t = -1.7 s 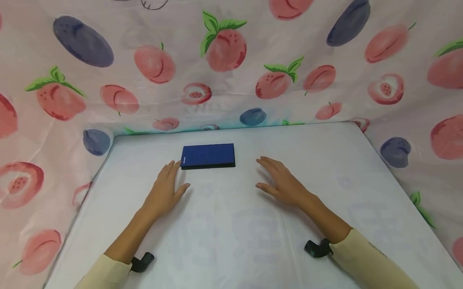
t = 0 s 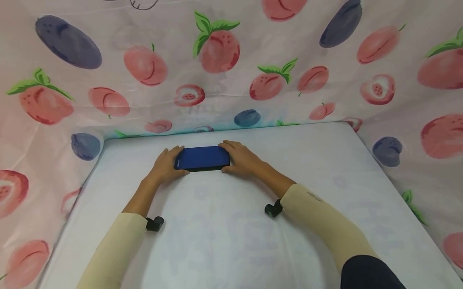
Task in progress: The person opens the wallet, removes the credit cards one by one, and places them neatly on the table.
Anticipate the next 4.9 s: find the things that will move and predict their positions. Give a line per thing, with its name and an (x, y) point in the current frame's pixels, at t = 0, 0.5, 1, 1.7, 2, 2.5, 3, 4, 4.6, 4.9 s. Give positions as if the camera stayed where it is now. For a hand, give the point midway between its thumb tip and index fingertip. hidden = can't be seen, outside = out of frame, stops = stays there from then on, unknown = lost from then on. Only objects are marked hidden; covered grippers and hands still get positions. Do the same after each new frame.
blue and black long wallet: (203, 158) (202, 160) (203, 163) (204, 170) (204, 173) (203, 173) (204, 169) (204, 163) stops
left hand: (187, 159) (187, 161) (187, 165) (188, 173) (187, 175) (186, 172) (185, 160) (180, 143) (186, 152) (191, 163)

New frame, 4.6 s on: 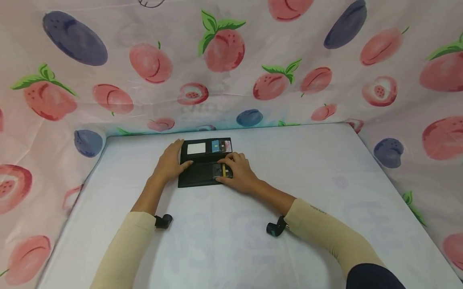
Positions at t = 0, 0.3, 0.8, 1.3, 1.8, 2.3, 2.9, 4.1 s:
left hand: (189, 151) (194, 162) (194, 166) (194, 167) unknown

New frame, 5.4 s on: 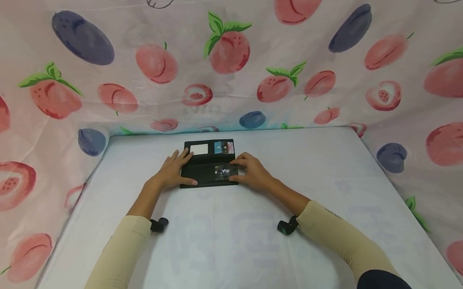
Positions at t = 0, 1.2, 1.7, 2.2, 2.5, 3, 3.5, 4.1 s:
dark VIP card: (226, 172) (236, 162) (240, 156) (245, 149) stops
right hand: (230, 171) (242, 162) (246, 155) (250, 149) (252, 147) stops

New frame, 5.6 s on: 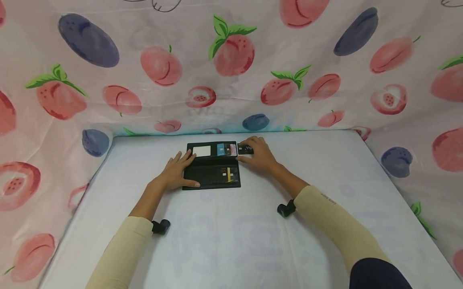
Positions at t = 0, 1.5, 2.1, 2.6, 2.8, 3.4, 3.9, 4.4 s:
right hand: (239, 151) (226, 175) (226, 175) (226, 175) (227, 175) (227, 175) (228, 175) (233, 174)

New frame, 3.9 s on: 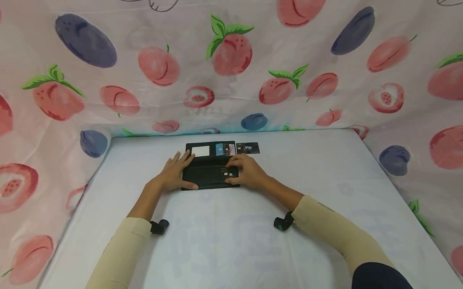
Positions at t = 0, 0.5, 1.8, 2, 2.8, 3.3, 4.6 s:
black chip card: (224, 174) (227, 174) (227, 174) (228, 173) (231, 173) (233, 172) (244, 161)
right hand: (227, 174) (232, 174) (228, 176) (230, 175) (234, 174) (236, 174) (248, 160)

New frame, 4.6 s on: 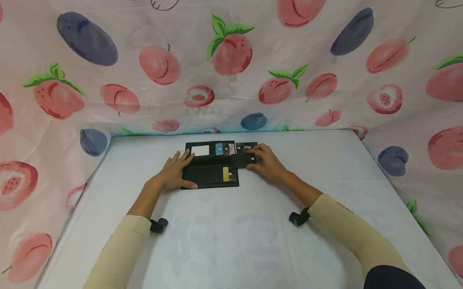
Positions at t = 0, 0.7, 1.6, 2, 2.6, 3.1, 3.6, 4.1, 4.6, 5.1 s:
black chip card: (244, 161) (252, 153) (262, 148) (264, 147) (268, 146) stops
right hand: (248, 159) (256, 152) (266, 147) (268, 146) (271, 146) (274, 145) (273, 145) (273, 146) (272, 145) (264, 147)

